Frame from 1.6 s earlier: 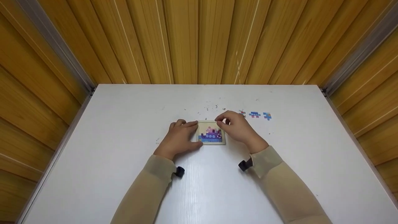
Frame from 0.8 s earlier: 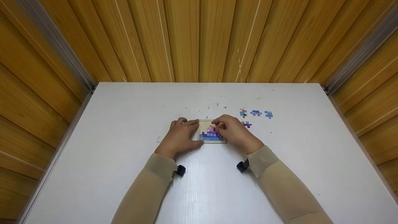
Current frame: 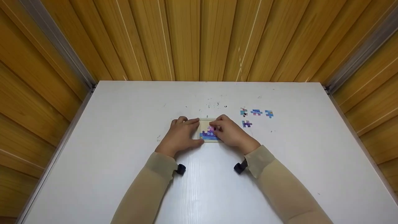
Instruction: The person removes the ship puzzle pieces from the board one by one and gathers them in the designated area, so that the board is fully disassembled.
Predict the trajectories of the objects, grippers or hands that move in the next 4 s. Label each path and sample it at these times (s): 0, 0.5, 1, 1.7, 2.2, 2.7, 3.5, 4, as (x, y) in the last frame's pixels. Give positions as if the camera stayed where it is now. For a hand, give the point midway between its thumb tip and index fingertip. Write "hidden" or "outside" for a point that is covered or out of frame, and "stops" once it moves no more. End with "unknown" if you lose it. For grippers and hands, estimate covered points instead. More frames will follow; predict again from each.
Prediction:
pink and purple puzzle piece: (211, 129) (211, 129) (212, 128) (211, 129) (211, 129) (211, 129) (211, 124) (216, 117)
right hand: (215, 129) (215, 129) (215, 129) (214, 130) (214, 129) (214, 129) (216, 128) (223, 123)

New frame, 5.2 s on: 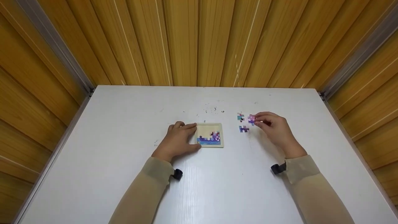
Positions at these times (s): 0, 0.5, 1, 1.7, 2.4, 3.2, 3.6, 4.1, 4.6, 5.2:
pink and purple puzzle piece: (252, 119) (255, 122) (255, 125) (256, 128) stops
right hand: (257, 124) (261, 126) (261, 129) (261, 133) (262, 132) (257, 120) (246, 112) (230, 118) (223, 123) (218, 131)

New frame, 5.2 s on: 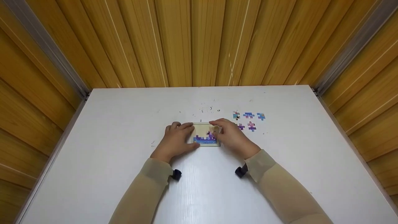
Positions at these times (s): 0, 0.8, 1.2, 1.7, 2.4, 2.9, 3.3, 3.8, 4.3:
dark purple and white puzzle piece: (211, 133) (211, 133) (211, 133) (212, 133) (211, 133) (212, 131) (214, 123) (227, 117) (244, 115)
right hand: (214, 130) (214, 135) (214, 135) (214, 136) (214, 135) (214, 133) (219, 126) (233, 122) (250, 120)

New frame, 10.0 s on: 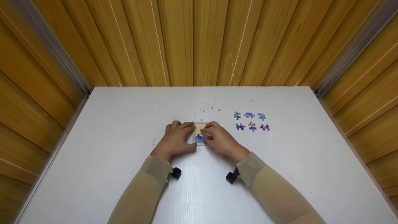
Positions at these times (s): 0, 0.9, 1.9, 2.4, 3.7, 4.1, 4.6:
blue corner puzzle piece: (198, 139) (198, 139) (199, 139) (199, 138) (199, 136) (201, 130) (216, 123)
right hand: (206, 137) (205, 139) (204, 139) (203, 140) (204, 140) (206, 133) (220, 126)

